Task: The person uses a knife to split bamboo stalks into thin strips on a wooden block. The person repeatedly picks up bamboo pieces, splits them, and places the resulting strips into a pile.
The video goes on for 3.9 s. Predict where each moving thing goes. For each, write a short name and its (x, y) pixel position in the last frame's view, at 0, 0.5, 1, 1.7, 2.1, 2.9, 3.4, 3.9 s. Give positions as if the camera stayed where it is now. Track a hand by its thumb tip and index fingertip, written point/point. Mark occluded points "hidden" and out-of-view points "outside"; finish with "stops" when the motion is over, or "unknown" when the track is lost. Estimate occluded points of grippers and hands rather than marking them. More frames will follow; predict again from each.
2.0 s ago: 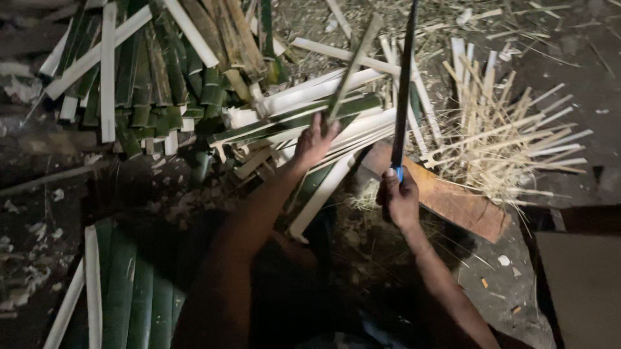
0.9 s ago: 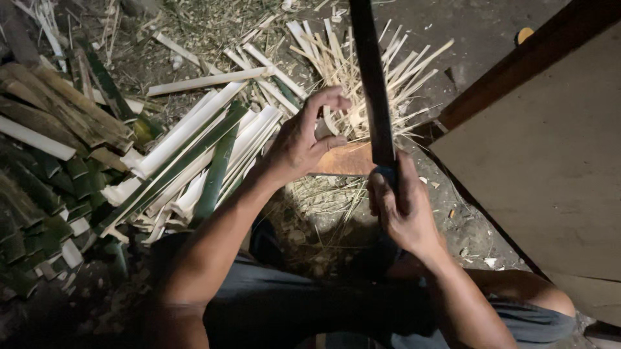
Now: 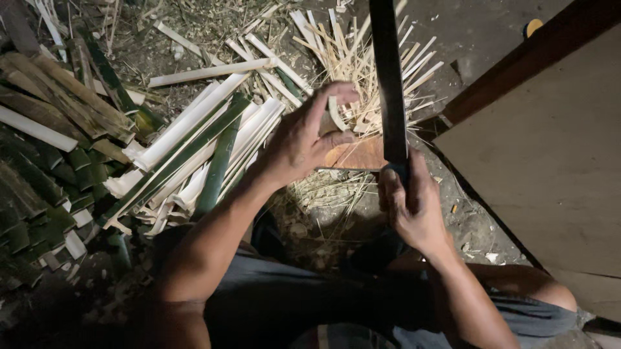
long knife with blue handle: (390, 92) (377, 91) (369, 94) (360, 82) (368, 68) (331, 95) (310, 128) (319, 81)
green bamboo slat: (335, 116) (356, 134) (358, 132) (358, 126) (353, 116) (366, 112) (290, 96) (296, 88)
left hand: (354, 137)/(352, 97) (328, 138)/(361, 113) (350, 142)/(362, 119) (353, 141)/(352, 107) (298, 6)/outside (297, 39)/(302, 45) (269, 58)/(284, 46) (302, 50)/(304, 32)
right hand: (390, 174)/(389, 147) (382, 175)/(381, 155) (386, 182)/(383, 150) (402, 180)/(412, 142) (409, 158)/(420, 141) (378, 157)/(385, 146) (323, 166)/(331, 163) (329, 161)/(332, 152)

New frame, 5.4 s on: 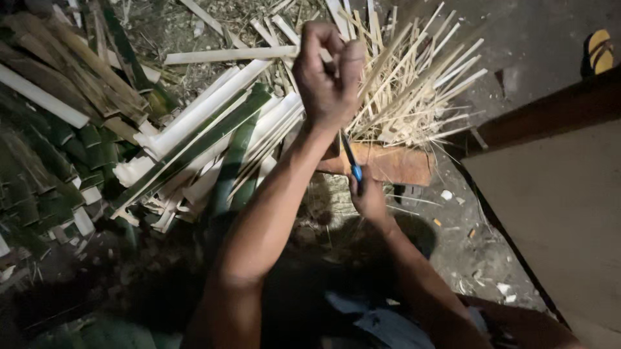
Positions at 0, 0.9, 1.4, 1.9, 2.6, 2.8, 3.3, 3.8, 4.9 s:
long knife with blue handle: (346, 145) (349, 118) (354, 139) (336, 115) (360, 136) (353, 155) (355, 155) (347, 113) (369, 151)
green bamboo slat: (333, 102) (335, 129) (337, 132) (327, 124) (355, 125) (346, 118) (345, 124) (340, 115) (315, 77)
left hand: (346, 44)/(341, 51) (347, 86)/(339, 77) (347, 89)/(339, 82) (328, 73)/(323, 67) (362, 88)/(368, 85) (348, 73)/(350, 74) (354, 83)/(350, 74) (337, 72)/(328, 61) (344, 106)/(340, 107)
right hand: (354, 182)/(360, 179) (375, 202)/(366, 202) (365, 196)/(361, 203) (353, 197)/(348, 203) (371, 199)/(363, 202) (363, 192)/(360, 202) (367, 191)/(367, 198) (353, 188)/(348, 198) (375, 192)/(375, 202)

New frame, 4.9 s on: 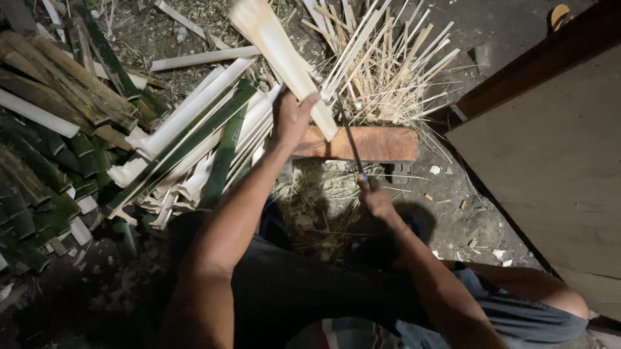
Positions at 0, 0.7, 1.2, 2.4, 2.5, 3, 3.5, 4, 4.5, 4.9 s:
long knife with blue handle: (349, 138) (330, 144) (334, 150) (318, 135) (319, 148) (336, 152) (271, 146) (189, 162) (189, 156) (209, 133)
green bamboo slat: (285, 66) (274, 109) (282, 104) (252, 78) (253, 82) (256, 55) (177, 105) (90, 134) hidden hidden
left hand: (316, 92)/(313, 94) (258, 69)/(264, 62) (273, 71)/(279, 70) (272, 75)/(255, 65) (273, 81)/(258, 72) (287, 95)/(274, 85) (235, 164)/(216, 152) (192, 196)/(173, 184) (204, 188)/(195, 182) (223, 181)/(211, 179)
right hand: (359, 176)/(361, 187) (337, 178)/(340, 185) (341, 181)/(342, 187) (327, 170)/(329, 176) (328, 173)/(331, 178) (344, 181)/(343, 195) (296, 180)/(298, 194) (234, 193)/(246, 202) (233, 188)/(242, 200) (248, 176)/(255, 185)

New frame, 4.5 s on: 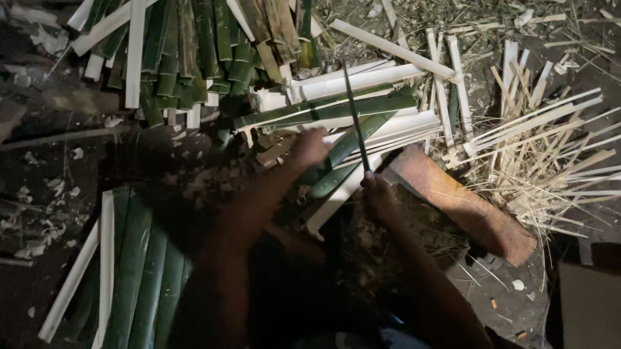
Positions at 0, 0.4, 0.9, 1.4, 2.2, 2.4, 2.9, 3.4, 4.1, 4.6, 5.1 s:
long knife with blue handle: (355, 121) (388, 115) (529, 133) outside outside outside outside outside outside (610, 175) (508, 180)
green bamboo slat: (353, 141) (360, 128) (470, 86) (554, 190) (583, 259) (579, 259) (588, 260) (617, 263) outside (605, 228) (532, 206)
left hand: (330, 150)/(325, 139) (345, 155)/(336, 145) (418, 146)/(411, 147) (541, 219)/(562, 180) (559, 281)/(614, 246) (556, 278)/(603, 250) (563, 280)/(619, 261) (600, 287)/outside (566, 216)/(617, 176) outside (558, 130)/(531, 126)
right hand: (369, 174)/(364, 188) (391, 175)/(385, 184) (476, 204)/(475, 202) (574, 307)/(594, 299) outside outside outside outside outside (603, 280)/outside (514, 257)/(524, 252)

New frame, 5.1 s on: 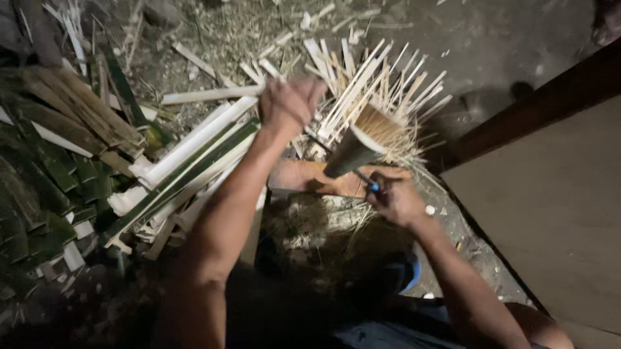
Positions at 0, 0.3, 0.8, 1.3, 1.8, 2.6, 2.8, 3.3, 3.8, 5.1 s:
long knife with blue handle: (322, 145) (325, 171) (326, 155) (342, 85) (330, 162) (359, 101) (334, 174) (340, 131) (336, 159) (318, 136)
green bamboo slat: (353, 152) (355, 168) (295, 149) (322, 123) (304, 155) (300, 140) (305, 141) (301, 138) (302, 138) (293, 163)
left hand: (318, 91)/(307, 98) (314, 119)/(310, 115) (274, 113)/(283, 110) (330, 97)/(328, 71) (276, 102)/(293, 108) (297, 98)/(300, 105) (284, 99)/(295, 103) (280, 95)/(295, 106) (283, 101)/(293, 109) (297, 115)/(291, 105)
right hand: (370, 198)/(375, 188) (357, 201)/(360, 190) (324, 197)/(327, 201) (343, 187)/(347, 177) (341, 201)/(341, 204) (347, 176)/(354, 173) (344, 197)/(352, 193) (350, 184)/(356, 179) (347, 194)/(353, 192) (349, 230)/(338, 225)

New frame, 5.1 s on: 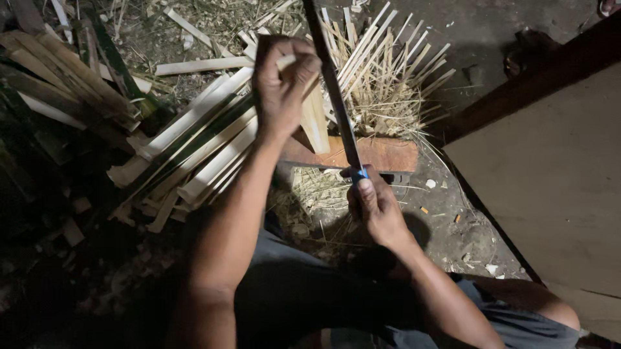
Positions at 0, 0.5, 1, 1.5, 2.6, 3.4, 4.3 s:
long knife with blue handle: (333, 92) (325, 112) (336, 152) (331, 152) (322, 86) (339, 154) (358, 153)
green bamboo slat: (312, 111) (308, 108) (304, 106) (291, 105) (320, 94) (292, 96) (324, 87)
left hand: (318, 63)/(312, 53) (307, 63)/(299, 49) (294, 61)/(288, 51) (267, 53)/(261, 40) (307, 46)/(297, 38) (283, 73)/(256, 63) (339, 110)/(334, 109)
right hand: (361, 181)/(350, 181) (344, 172)/(338, 183) (345, 185)/(346, 198) (337, 186)/(340, 195) (337, 153)/(330, 166) (345, 192)/(346, 204) (360, 189)/(358, 201)

